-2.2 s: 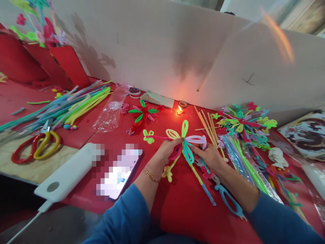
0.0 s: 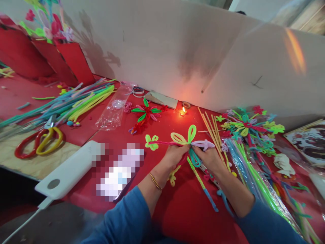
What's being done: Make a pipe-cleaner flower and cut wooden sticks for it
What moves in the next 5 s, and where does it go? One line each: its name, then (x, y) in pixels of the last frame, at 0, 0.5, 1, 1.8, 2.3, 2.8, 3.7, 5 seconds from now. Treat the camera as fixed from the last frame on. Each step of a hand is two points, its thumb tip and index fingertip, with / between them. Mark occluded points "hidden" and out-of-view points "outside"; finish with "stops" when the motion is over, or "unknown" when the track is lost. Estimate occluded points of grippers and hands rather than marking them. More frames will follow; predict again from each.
multicolored pipe-cleaner flower: (189, 144) (188, 145) (190, 147) (198, 159) hidden hidden (192, 144) (177, 132)
left hand: (190, 145)/(190, 147) (190, 147)/(188, 149) (193, 147)/(192, 147) (203, 162)/(202, 157) (182, 136)/(188, 140) (197, 156)/(202, 152) (193, 149)/(193, 145) (177, 132)/(175, 134)
right hand: (193, 145)/(193, 151) (194, 146)/(196, 149) (195, 148)/(194, 153) (201, 160)/(200, 160) unknown

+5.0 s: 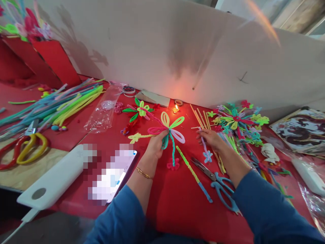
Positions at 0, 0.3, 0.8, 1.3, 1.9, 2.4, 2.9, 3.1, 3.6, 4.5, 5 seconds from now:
multicolored pipe-cleaner flower: (169, 129) (169, 130) (166, 129) (167, 130) (167, 131) (167, 131) (168, 131) (170, 131) (179, 135) stops
lilac pipe-cleaner stem with blue blossom: (206, 150) (199, 154) stops
thin glue stick: hidden (189, 134) (181, 112) (177, 109) (177, 109) (177, 110) (178, 110) (193, 112) (184, 136) stops
left hand: (169, 130)/(168, 132) (169, 129)/(167, 132) (167, 129)/(166, 132) (167, 130)/(166, 133) (167, 131)/(167, 133) (167, 131)/(167, 133) (168, 131)/(168, 134) (170, 131)/(171, 135) (180, 136)/(178, 138) stops
right hand: (199, 133)/(195, 134) (187, 136)/(186, 133) (185, 114)/(184, 113) (179, 109)/(179, 109) unknown

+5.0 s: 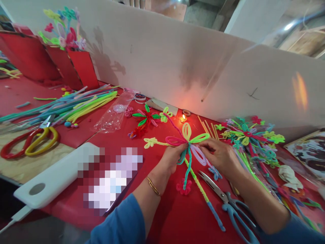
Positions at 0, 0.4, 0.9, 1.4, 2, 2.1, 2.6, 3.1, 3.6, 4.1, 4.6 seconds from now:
multicolored pipe-cleaner flower: (188, 143) (186, 141) (186, 140) (188, 142) (192, 146) (192, 147) (192, 147) (195, 152) (195, 155) (196, 155) (201, 163)
lilac pipe-cleaner stem with blue blossom: (212, 169) (212, 169) (213, 168) (214, 168) (205, 154) (205, 154) hidden hidden hidden hidden (221, 196)
thin glue stick: (195, 144) (204, 140) hidden hidden hidden hidden hidden hidden hidden hidden hidden
left hand: (189, 143)/(189, 143) (186, 141)/(184, 143) (188, 141)/(184, 143) (189, 143)/(186, 144) (192, 147)/(189, 150) (191, 147)/(189, 149) (194, 149)/(190, 149) (197, 154)/(196, 152) (197, 158)/(197, 153) (199, 158)/(199, 153) (205, 166)/(203, 162)
right hand: (202, 147)/(197, 147) (214, 146)/(211, 144) (203, 158)/(199, 157) (201, 149)/(202, 152) (201, 151)/(199, 152) (200, 151)/(199, 152) (200, 151)/(198, 152) (198, 155)/(195, 154) (199, 156)/(196, 157) (200, 159)/(197, 159) (206, 166)/(201, 165)

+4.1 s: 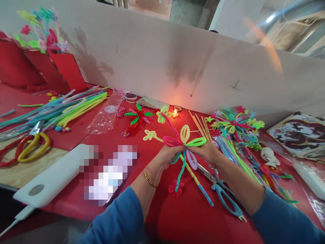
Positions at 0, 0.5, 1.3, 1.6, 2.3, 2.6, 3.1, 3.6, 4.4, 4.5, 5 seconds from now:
multicolored pipe-cleaner flower: (185, 146) (189, 152) (192, 147) (201, 139) (185, 142) (181, 138) (171, 132) (167, 130) (163, 131) stops
lilac pipe-cleaner stem with blue blossom: hidden (205, 176) (197, 176) (202, 168) (182, 170) (180, 163) (175, 158) (174, 153) stops
left hand: (187, 148)/(187, 144) (192, 154)/(191, 151) (190, 151)/(191, 151) (183, 140)/(187, 143) (187, 142)/(188, 142) (183, 139)/(182, 140) (173, 133)/(170, 133) (170, 131)/(167, 133) (165, 130)/(163, 135) stops
right hand: (188, 149)/(187, 149) (193, 154)/(190, 154) (193, 150)/(189, 146) (203, 141)/(201, 141) (185, 145)/(182, 140) (206, 140)/(204, 140) (221, 153)/(214, 152) (188, 137)/(187, 138) (179, 115)/(178, 116) stops

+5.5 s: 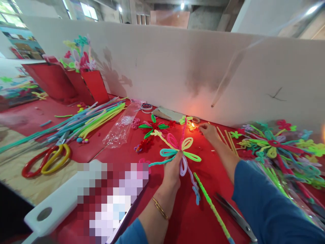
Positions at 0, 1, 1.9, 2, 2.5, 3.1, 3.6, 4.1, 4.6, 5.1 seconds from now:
multicolored pipe-cleaner flower: (180, 150) (196, 158) (197, 160) (198, 160) (198, 160) (194, 157) (196, 157) (199, 159) stops
lilac pipe-cleaner stem with blue blossom: (193, 182) (201, 197) (200, 199) (200, 200) (200, 200) (199, 196) (201, 195) (204, 198) stops
yellow pipe-cleaner stem with lilac blossom: (256, 180) (256, 180) (256, 180) (256, 180) (256, 180) (256, 180) (256, 180) (256, 180) (261, 196) (304, 178)
thin glue stick: (197, 127) (203, 157) (203, 160) (204, 160) (204, 160) (209, 159) hidden hidden hidden hidden
left hand: (183, 150)/(180, 154) (199, 160)/(196, 160) (200, 161)/(198, 158) (201, 162)/(197, 160) (200, 162)/(197, 160) (195, 158)/(192, 158) (199, 161)/(194, 161) (201, 161)/(197, 162) (199, 160)/(198, 160) (202, 162)/(198, 162)
right hand: (200, 128)/(199, 128) (206, 162)/(202, 159) (209, 163)/(203, 163) (210, 162)/(204, 163) (212, 163)/(205, 163) (217, 163)/(210, 163) (223, 180)/(218, 178) (262, 192)/(250, 188) (262, 193)/(251, 191) (289, 170)/(285, 168)

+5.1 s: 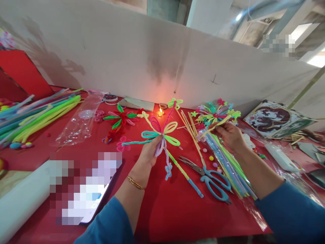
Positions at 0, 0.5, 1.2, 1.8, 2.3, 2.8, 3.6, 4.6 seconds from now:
multicolored pipe-cleaner flower: (162, 135) (166, 137) (169, 139) (170, 142) (170, 143) (169, 142) (175, 152) (217, 239)
lilac pipe-cleaner stem with blue blossom: (167, 161) (168, 165) (169, 168) (170, 172) (170, 172) (170, 172) (177, 196) outside
yellow pipe-cleaner stem with lilac blossom: (215, 127) (196, 138) (173, 142) hidden hidden hidden hidden hidden
left hand: (164, 136)/(162, 137) (168, 138)/(165, 140) (171, 141)/(169, 140) (171, 141)/(169, 142) (171, 142)/(168, 142) (170, 142)/(168, 142) (176, 157)/(173, 153) outside
right hand: (214, 127)/(213, 127) (198, 132)/(197, 131) (177, 142)/(186, 148) (171, 142)/(167, 140) (171, 144)/(166, 142) (171, 144)/(166, 142) (206, 179)/(201, 167) outside/(222, 239)

